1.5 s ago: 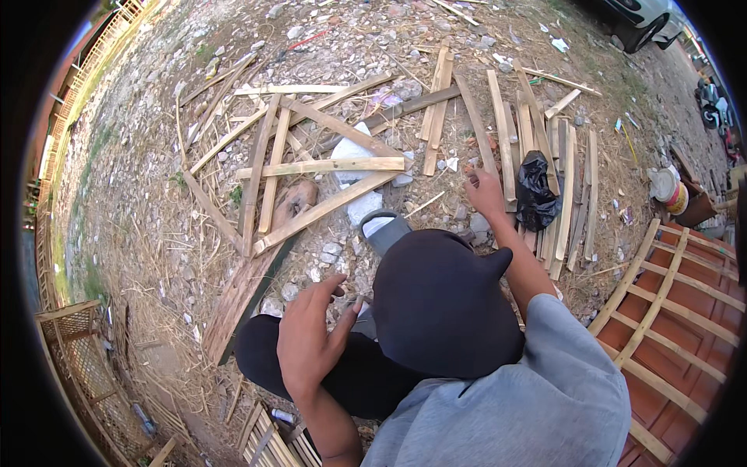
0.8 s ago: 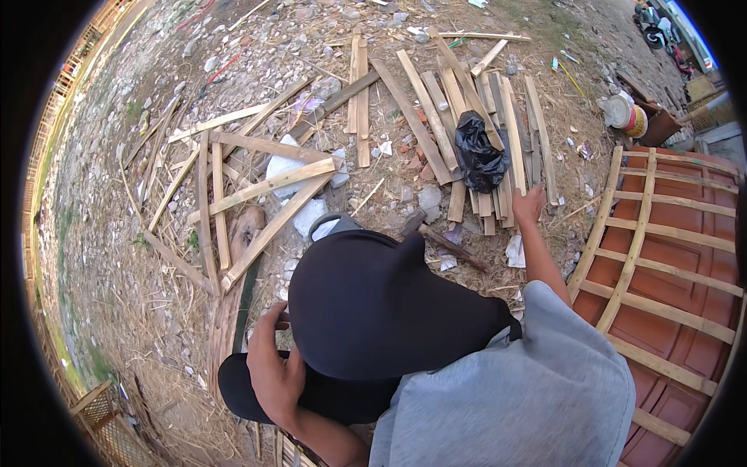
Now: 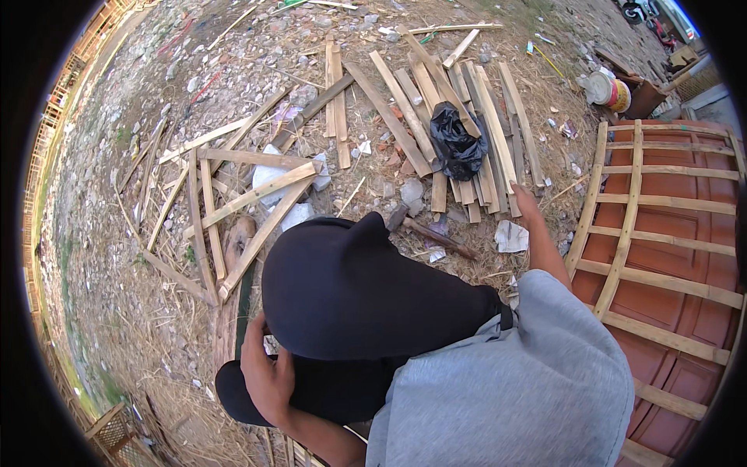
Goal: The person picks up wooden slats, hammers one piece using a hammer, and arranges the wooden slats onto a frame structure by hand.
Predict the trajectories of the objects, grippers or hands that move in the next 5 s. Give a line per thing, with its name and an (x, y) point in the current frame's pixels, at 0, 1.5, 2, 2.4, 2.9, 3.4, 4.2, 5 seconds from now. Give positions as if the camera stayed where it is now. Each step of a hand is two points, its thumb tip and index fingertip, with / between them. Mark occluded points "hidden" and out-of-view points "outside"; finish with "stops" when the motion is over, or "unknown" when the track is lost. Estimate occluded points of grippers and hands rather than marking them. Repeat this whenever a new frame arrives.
pale tapered wooden slat: (496, 131) (193, 164) (165, 324) (164, 318) (193, 318) (203, 312) stops
left hand: (286, 338)/(264, 313) (86, 335)/(93, 293) (101, 374)/(104, 352) (101, 331)/(109, 311) (108, 328)/(116, 323) (113, 328)/(123, 322) (117, 325)/(130, 325) (123, 322)/(134, 319)
right hand: (510, 181)/(508, 186) (325, 178)/(321, 166) (305, 226)/(294, 213) (418, 221)/(417, 208) (445, 236)/(451, 220) (491, 197)/(497, 191) (502, 174)/(503, 178) (507, 195)/(518, 184)

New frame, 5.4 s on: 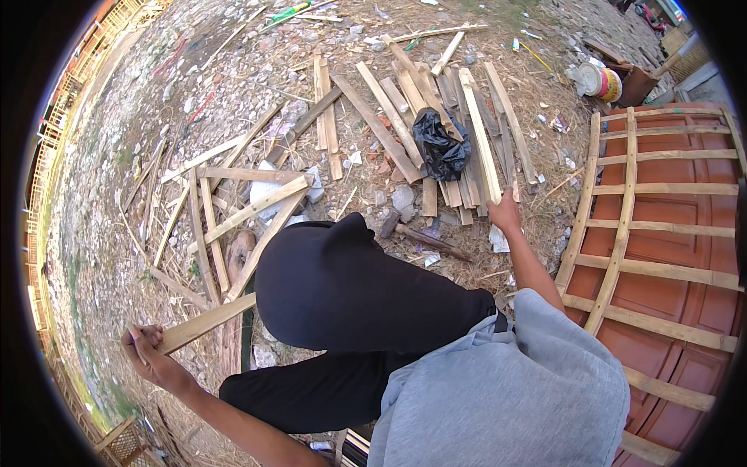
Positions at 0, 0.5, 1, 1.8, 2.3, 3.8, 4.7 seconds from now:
weathered spliced wooden slat: (505, 134) (505, 134) (505, 134) (507, 130) (556, 121) (132, 363) (173, 408)
hammer with wooden handle: (420, 237) (420, 237) (420, 237) (420, 237) (420, 237) (420, 237) (264, 186)
left hand: (132, 332)/(141, 329) (134, 331)/(142, 327) (134, 326)/(141, 323) (104, 318)/(112, 314) unknown
right hand: (490, 203)/(506, 186) (479, 201)/(495, 193) (481, 199)/(494, 192) (504, 179)/(514, 172) (546, 196)/(550, 191) (438, 231)/(442, 212) (460, 213)/(459, 204)

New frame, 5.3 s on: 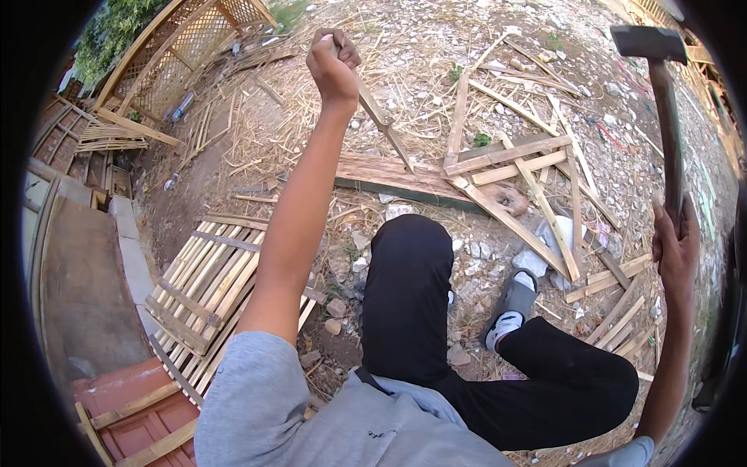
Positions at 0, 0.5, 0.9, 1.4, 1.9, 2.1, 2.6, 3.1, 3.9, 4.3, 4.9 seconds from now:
weathered spliced wooden slat: (378, 117) (378, 114) (363, 118) (361, 123) (360, 129) (359, 130) (377, 122) (357, 133) (380, 168) (388, 170) (388, 177)
hammer with wooden handle: (666, 111) (425, 134) (435, 150) (435, 122) (459, 84) (432, 163) (453, 138) (473, 129) (454, 200) (440, 211) (407, 178)
left hand: (322, 40)/(332, 45) (333, 41)/(344, 45) (302, 52)/(312, 58) (293, 66)/(303, 71) (291, 60)/(300, 81) (274, 70)/(292, 93) (314, 45)/(322, 79) (251, 82)/(272, 103) (372, 222)/(362, 220) (383, 212)/(373, 218) (386, 225)/(367, 221)
right hand: (650, 211)/(660, 198) (435, 176)/(444, 176) (446, 176)/(453, 184) (433, 165)/(434, 169) (442, 142)/(436, 155) (440, 191)/(443, 196) (446, 176)/(439, 182) (460, 174)/(456, 179) (452, 227)/(454, 242) (440, 236)/(446, 241) (417, 204)/(426, 209)

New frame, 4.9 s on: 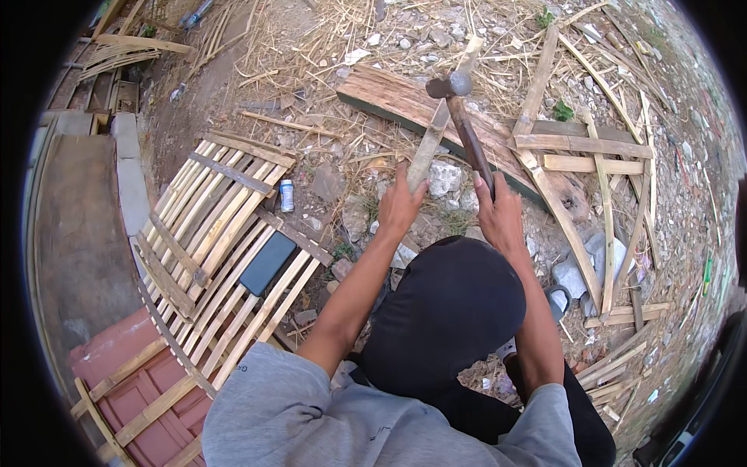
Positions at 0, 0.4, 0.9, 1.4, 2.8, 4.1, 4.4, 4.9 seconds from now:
weathered spliced wooden slat: (440, 120) (442, 117) (434, 123) (431, 129) stops
hammer with wooden handle: (466, 131) (483, 137) (465, 146) (453, 145) (499, 100) (542, 93) (490, 155) (548, 125)
left hand: (425, 182)/(401, 169) (423, 185)/(401, 180) (419, 185)/(397, 181) (416, 182)/(395, 180) (424, 182)/(427, 186) (429, 185)/(427, 196) stops
right hand: (477, 180)/(485, 185) (494, 173)/(501, 183) (477, 180)/(487, 185) (470, 172)/(481, 174) (485, 169)/(495, 173) (502, 160)/(508, 162) (496, 195)/(506, 197) (501, 177)/(507, 173)

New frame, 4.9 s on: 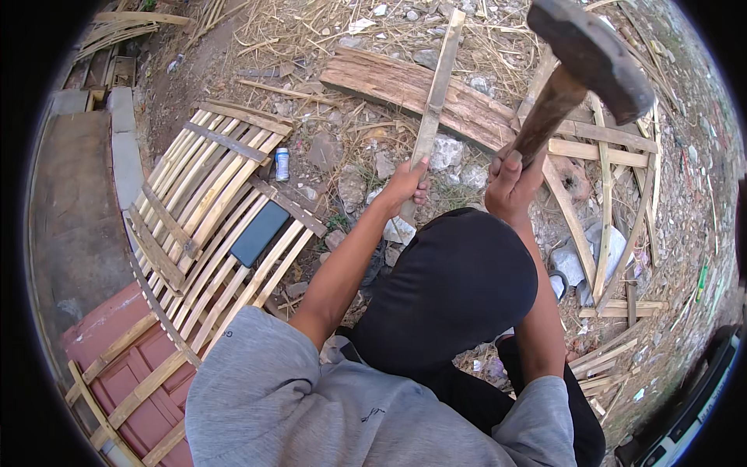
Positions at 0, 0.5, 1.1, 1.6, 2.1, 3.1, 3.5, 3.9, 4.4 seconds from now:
weathered spliced wooden slat: (434, 105) (440, 90) (362, 27) hidden (659, 109) (636, 91) (629, 99) (604, 116) (623, 131)
hammer with wooden handle: (553, 105) (458, 149) (611, 293) hidden hidden hidden hidden hidden hidden
yellowish wooden slat: (607, 196) (607, 196) (607, 196) (607, 196) (607, 196) (615, 232) (618, 234) (623, 229) (626, 236)
left hand: (428, 159)/(423, 172) (426, 160)/(424, 174) (360, 128)/(365, 144) (664, 100)/(640, 108) (654, 124)/(640, 137) (628, 98)/(616, 116) (621, 102)/(611, 125) (598, 134)/(590, 145) (616, 157)/(612, 153)
right hand: (502, 153)/(509, 150) (476, 185)/(490, 189) (608, 332)/(620, 332) (486, 375)/(491, 375) (517, 365)/(527, 363) (585, 304)/(597, 298) stops

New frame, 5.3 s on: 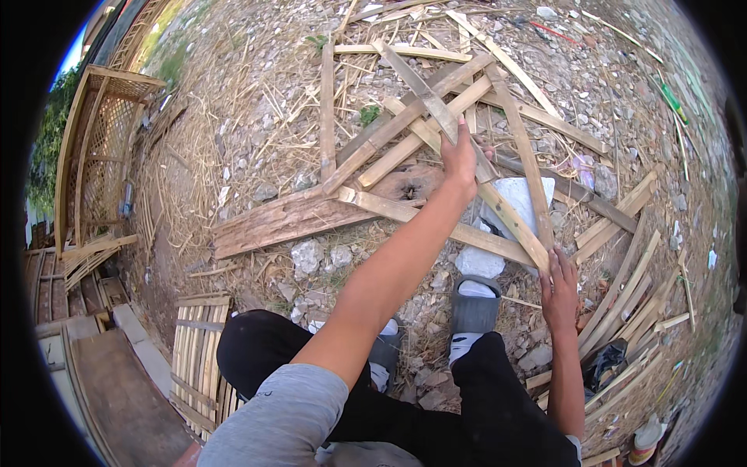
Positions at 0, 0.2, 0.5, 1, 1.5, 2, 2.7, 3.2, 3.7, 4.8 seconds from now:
weathered spliced wooden slat: (432, 103) (430, 104) (419, 107) (447, 111) (522, 180) (518, 201) (509, 197) (508, 195) (507, 182) (490, 158)
left hand: (463, 121)/(464, 125) (468, 122)/(461, 129) (434, 116)/(443, 125) (476, 142)/(479, 134) (574, 250)/(569, 230) (563, 256)/(558, 242) (551, 244)/(546, 232) (552, 244)/(547, 235) (539, 238)/(546, 236) (484, 207)/(481, 187)
right hand: (545, 273)/(553, 252) (544, 273)/(552, 252) (544, 274)/(553, 252) (543, 274)/(552, 252) (544, 279)/(553, 257) (543, 279)/(554, 258) (541, 282)/(558, 258) (556, 295)/(579, 264) (567, 267)/(573, 240) (538, 220)/(543, 196)

